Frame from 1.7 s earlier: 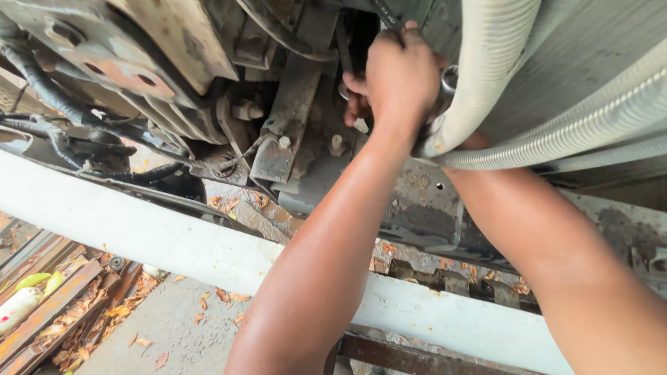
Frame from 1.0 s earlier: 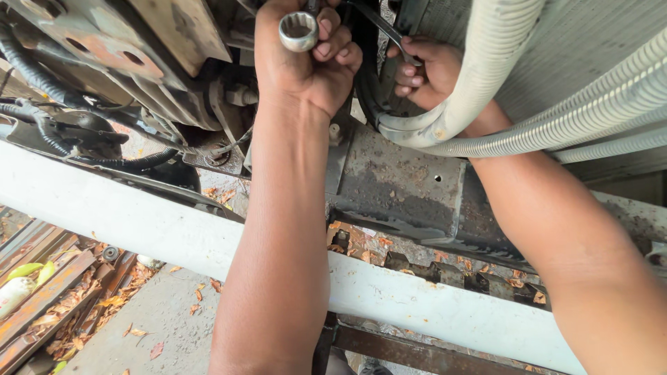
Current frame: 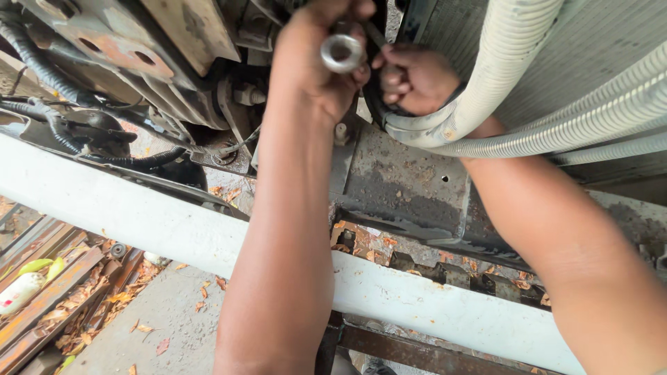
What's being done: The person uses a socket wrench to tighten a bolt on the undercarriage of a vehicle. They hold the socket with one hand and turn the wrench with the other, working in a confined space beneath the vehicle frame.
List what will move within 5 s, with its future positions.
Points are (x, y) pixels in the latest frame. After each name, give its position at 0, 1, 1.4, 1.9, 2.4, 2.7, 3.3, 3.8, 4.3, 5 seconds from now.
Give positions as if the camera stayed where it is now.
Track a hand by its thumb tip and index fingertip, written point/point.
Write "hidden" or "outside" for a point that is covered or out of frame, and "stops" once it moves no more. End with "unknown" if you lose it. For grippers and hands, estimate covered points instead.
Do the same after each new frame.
large silver ring wrench: (343, 50) (326, 32) (341, 29) (456, 61) (321, 36) (333, 43) (330, 41) (314, 26) (311, 32) (320, 39)
slim dark metal wrench: (376, 36) (383, 28) (383, 35) (389, 34) (395, 33) (389, 30) (398, 29) (378, 38) (388, 27) (394, 26)
left hand: outside/(364, 8) outside/(340, 6) outside/(358, 7) outside/(431, 18) outside outside outside/(331, 5) outside/(330, 8) outside/(322, 3) outside/(334, 2)
right hand: (388, 45)/(384, 63) (402, 28)/(393, 51) (393, 36)/(391, 61) (387, 67)/(381, 78) (410, 51)/(396, 64) (405, 45)/(390, 59) (408, 33)/(392, 50) (390, 48)/(378, 69) (402, 23)/(393, 47) (414, 38)/(415, 41)

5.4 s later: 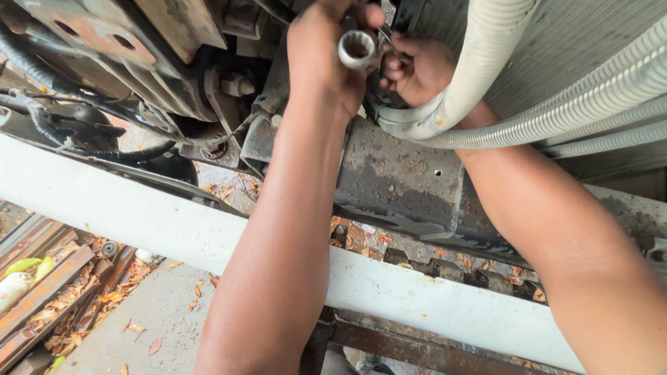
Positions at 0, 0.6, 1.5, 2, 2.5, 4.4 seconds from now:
large silver ring wrench: (356, 47) (442, 54) (273, 5) (288, 12) (295, 23) hidden
slim dark metal wrench: (391, 43) (341, 44) (388, 19) (383, 18) (383, 25) (401, 44)
left hand: outside outside/(413, 17) outside outside outside unknown

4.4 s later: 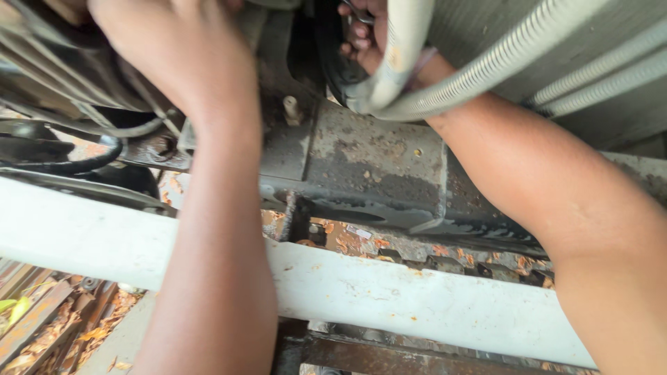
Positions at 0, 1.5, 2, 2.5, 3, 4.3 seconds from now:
large silver ring wrench: hidden outside (171, 14) (171, 15) (176, 19) outside
slim dark metal wrench: (356, 10) outside outside outside outside (268, 4)
right hand: outside/(348, 13) (330, 12)/(323, 32) (340, 18)/(334, 26) outside/(328, 20) outside/(327, 17) (304, 22)/(304, 31)

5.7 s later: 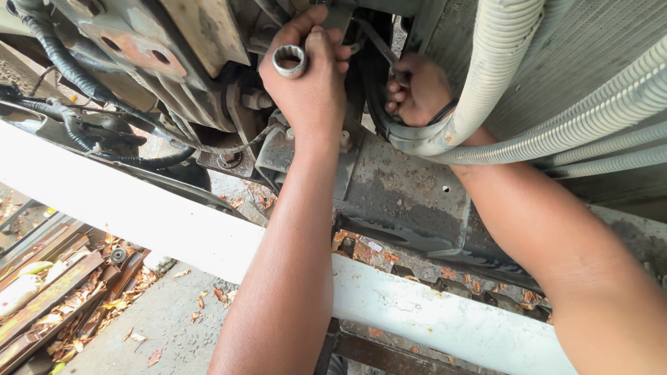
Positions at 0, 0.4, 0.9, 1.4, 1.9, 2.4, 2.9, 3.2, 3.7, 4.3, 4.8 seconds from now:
large silver ring wrench: (290, 60) (381, 70) (362, 60) (294, 52) (306, 55) (440, 82) (385, 64) (400, 67) (433, 75) (303, 39) (304, 37)
slim dark metal wrench: (379, 44) (392, 53) (407, 65) (393, 40) (382, 39) hidden hidden hidden hidden (399, 42) (397, 38)
left hand: (316, 29)/(323, 10) (395, 68)/(382, 16) (387, 29)/(371, 5) (322, 20)/outside (328, 23)/(332, 4) (441, 75)/(425, 25) (400, 32)/(391, 3) (418, 38)/(404, 3) (453, 59)/(420, 8) (335, 11)/(344, 8) (335, 10)/(340, 6)
right hand: (400, 61)/(405, 72) (404, 60)/(391, 62) (423, 62)/(409, 67) (413, 52)/(404, 64) (403, 53)/(393, 65) (422, 56)/(404, 52) (383, 96)/(382, 93) (385, 79)/(382, 83) (421, 52)/(412, 61) (423, 54)/(415, 66) (418, 45)/(410, 61)

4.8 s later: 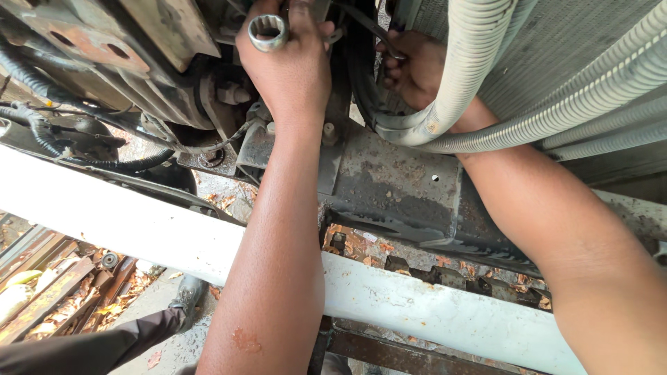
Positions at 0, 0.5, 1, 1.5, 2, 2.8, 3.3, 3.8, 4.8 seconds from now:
large silver ring wrench: (269, 31) (437, 62) (324, 43) (268, 41) (278, 44) (346, 43) (275, 38) (275, 37) (426, 60)
slim dark metal wrench: (371, 26) (334, 46) (382, 51) (371, 28) (358, 32) (365, 32) (369, 32) (371, 30) (374, 28)
left hand: (299, 0)/outside (421, 67)/(402, 4) (353, 7)/outside (297, 5)/outside (303, 8)/outside (361, 5)/outside outside outside/(311, 3) (421, 43)/(392, 5)
right hand: (394, 33)/(387, 50) (394, 45)/(379, 59) (380, 58)/(378, 66) (393, 36)/(388, 47) (379, 39)/(367, 58) (380, 65)/(373, 75) (386, 49)/(376, 61) (392, 43)/(381, 60) (410, 39)/(383, 42)

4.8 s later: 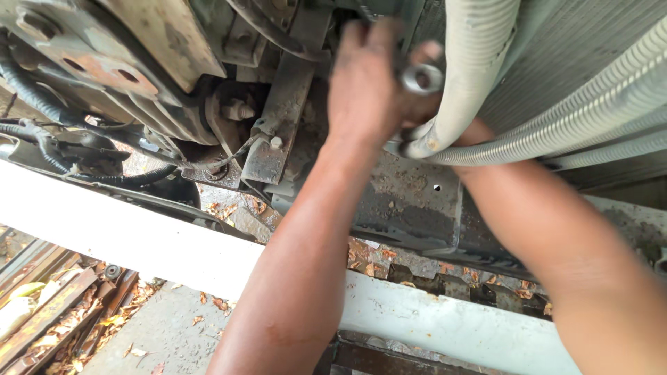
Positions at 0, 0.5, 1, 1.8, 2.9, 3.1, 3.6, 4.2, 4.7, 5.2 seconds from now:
large silver ring wrench: (420, 77) (277, 52) (287, 54) (350, 54) (311, 54) (421, 83) (294, 50) (292, 47) (282, 45) (282, 45)
slim dark metal wrench: (371, 46) (373, 45) (368, 46) hidden (366, 52) (335, 50) (380, 58) (370, 47) (372, 47) (366, 48)
left hand: (415, 61)/(387, 26) (311, 14)/(311, 10) (318, 19)/(316, 17) (371, 14)/(350, 9) (349, 30)/(342, 26) (420, 68)/(398, 23) (324, 12)/(319, 5) (326, 8)/outside (316, 10)/outside (319, 8)/outside
right hand: (405, 56)/(379, 60) (396, 55)/(387, 70) (384, 55)/(377, 71) (384, 80)/(378, 87) (382, 54)/(365, 70) (407, 52)/(381, 69) (382, 85)/(384, 88) (388, 53)/(376, 65) (393, 55)/(384, 69) (386, 54)/(373, 67)

